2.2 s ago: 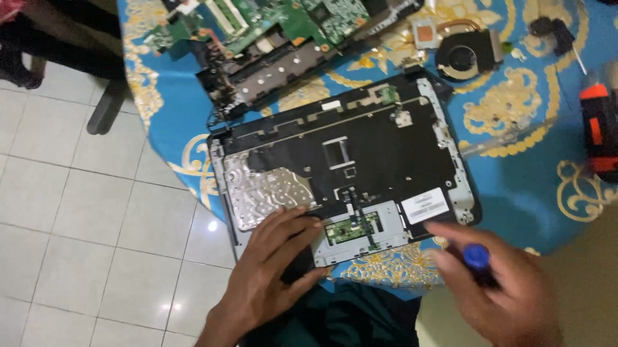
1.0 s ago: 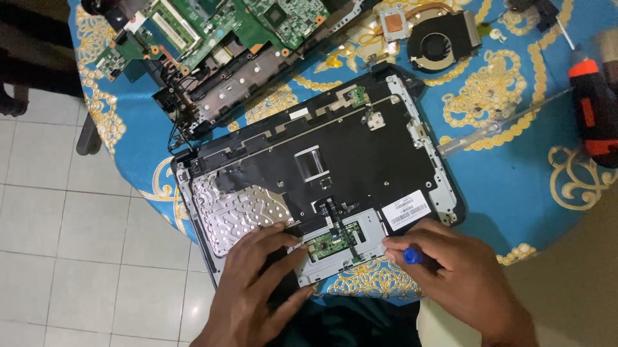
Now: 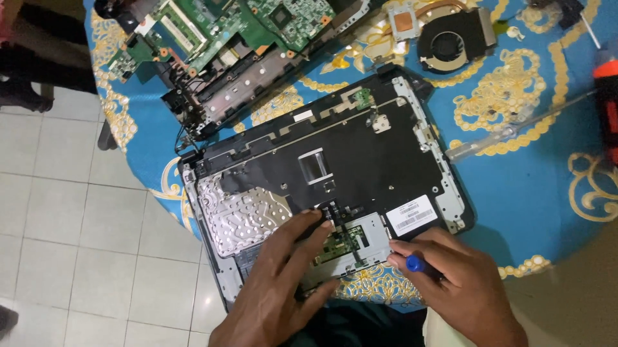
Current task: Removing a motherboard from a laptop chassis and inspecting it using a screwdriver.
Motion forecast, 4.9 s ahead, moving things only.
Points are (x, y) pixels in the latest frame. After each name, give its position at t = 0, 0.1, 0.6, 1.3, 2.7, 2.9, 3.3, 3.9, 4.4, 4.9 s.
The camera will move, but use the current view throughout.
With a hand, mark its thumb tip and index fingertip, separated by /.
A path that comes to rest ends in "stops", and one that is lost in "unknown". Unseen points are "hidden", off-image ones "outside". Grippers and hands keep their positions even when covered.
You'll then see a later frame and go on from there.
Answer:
green laptop motherboard: (227, 24) (227, 24) (227, 24) (227, 24) (227, 24) (227, 24) (227, 24) outside outside outside
screwdriver with blue-capped black handle: (423, 268) (422, 265) (452, 276) (538, 247) (495, 249) (499, 251) (501, 250) (497, 244) (496, 245) (492, 249)
left hand: (338, 288)/(330, 224) (336, 286)/(327, 223) (253, 270)/(224, 217) (208, 230)/(177, 202) (210, 216)/(184, 189) (192, 201)/(154, 168) (187, 39)/outside (193, 11)/outside (228, 58)/outside (223, 57)/outside
right hand: (394, 266)/(388, 244) (394, 266)/(390, 245) (413, 273)/(407, 241) (494, 225)/(510, 201) (463, 235)/(474, 220) (467, 233)/(475, 217) (471, 224)/(475, 218) (470, 222)/(473, 216) (465, 227)/(473, 219) (469, 231)/(478, 219)

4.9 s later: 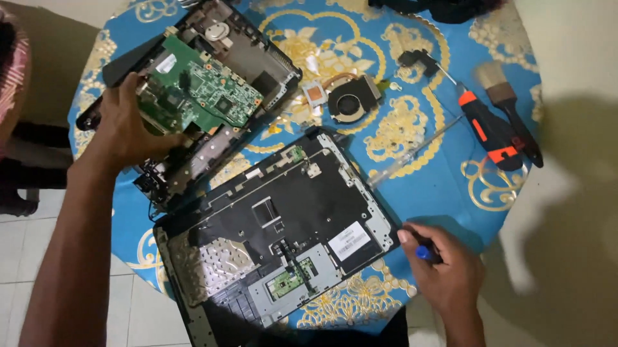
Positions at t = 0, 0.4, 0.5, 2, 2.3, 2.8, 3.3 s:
green laptop motherboard: (185, 94) (176, 84) (171, 84) (192, 125) (215, 155) (220, 161) (223, 152)
screwdriver with blue-capped black handle: (424, 251) (425, 252) (425, 251) (458, 259) (366, 326) (396, 290) (433, 210)
left hand: (183, 142)/(148, 76) (173, 136)/(118, 63) (167, 139)/(112, 66) (198, 190)/(76, 108) (211, 220)/(80, 137) (221, 223)/(69, 151) (168, 202)/outside
right hand: (402, 240)/(409, 228) (401, 241)/(409, 229) (402, 240)/(409, 228) (421, 243)/(418, 215) (320, 305)/(312, 228) (342, 286)/(318, 276) (378, 212)/(401, 211)

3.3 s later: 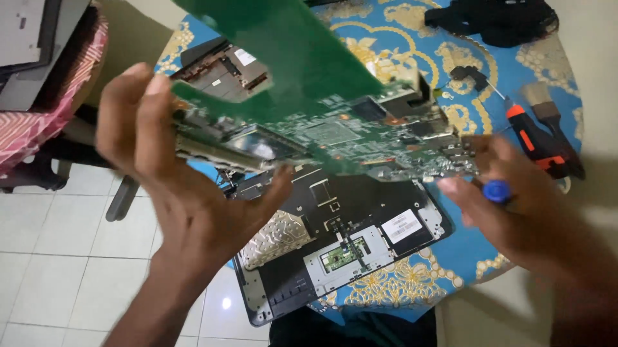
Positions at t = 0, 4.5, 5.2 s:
green laptop motherboard: (309, 125) (416, 85) (353, 224)
screwdriver with blue-capped black handle: (495, 193) hidden (444, 164)
left hand: (282, 150)/(170, 88) (188, 224)/(194, 191) (231, 261)/(243, 242)
right hand: (442, 192)/(461, 196) (563, 31)/(533, 49) (430, 137)/(416, 129)

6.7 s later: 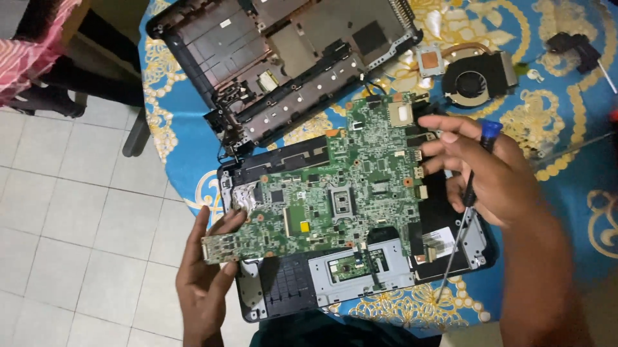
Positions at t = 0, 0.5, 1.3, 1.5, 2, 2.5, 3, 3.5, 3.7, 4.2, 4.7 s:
green laptop motherboard: (336, 202) (339, 204) (478, 122) (524, 62) (541, 128) (517, 144) (512, 161) (485, 163) (491, 174) (451, 168) (374, 205)
screwdriver with blue-capped black handle: (469, 198) (468, 199) (447, 216) (432, 235) (420, 235) (404, 276) (396, 283) (392, 282) (394, 277) (445, 252) (560, 261)
left hand: (231, 257)/(202, 208) (242, 259)/(213, 209) (338, 157)/outside (483, 153)/outside (519, 196)/outside (475, 129)/(462, 112) (480, 146)/(463, 128) (459, 146)/(443, 122) (468, 147)/(441, 130) (429, 130)/(379, 133) (362, 171)/(319, 172)
right hand: (444, 139)/(422, 122) (445, 140)/(425, 123) (441, 148)/(409, 142) (435, 160)/(439, 179) (437, 172)/(433, 183) (406, 190)/(372, 178) (364, 155)/(296, 187) (411, 124)/(349, 132) (432, 126)/(373, 128) (515, 150)/(452, 113) (568, 209)/(584, 253)

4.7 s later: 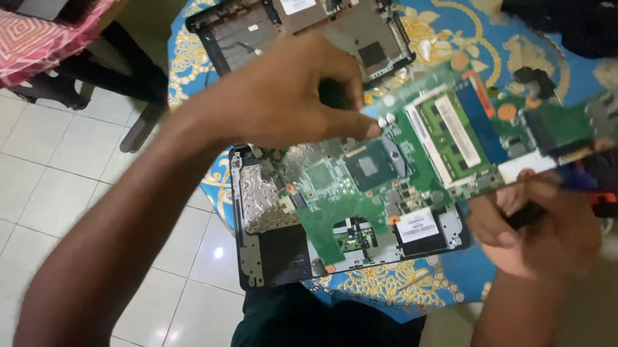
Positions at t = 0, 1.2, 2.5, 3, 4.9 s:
green laptop motherboard: (381, 164) (369, 191) (379, 201) (398, 174) (286, 244)
screwdriver with blue-capped black handle: (521, 217) (477, 266) (484, 257) (512, 239) (433, 269)
left hand: (377, 126)/(345, 125) (306, 174)/(318, 141) (305, 250)/(309, 230) (285, 246)/(287, 223) (207, 247)/(205, 254)
right hand: (528, 180)/(537, 204) (477, 230)/(477, 263) (477, 223)/(491, 276) (518, 203)/(498, 230) (406, 257)/(410, 278)

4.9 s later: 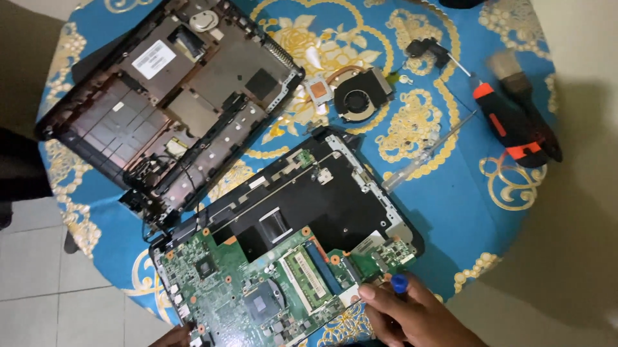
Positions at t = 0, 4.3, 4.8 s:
green laptop motherboard: (263, 297) hidden (304, 252)
screwdriver with blue-capped black handle: (399, 289) hidden (424, 248)
left hand: (192, 323)/(192, 332) (144, 306)/(164, 329) (92, 195)/(84, 182)

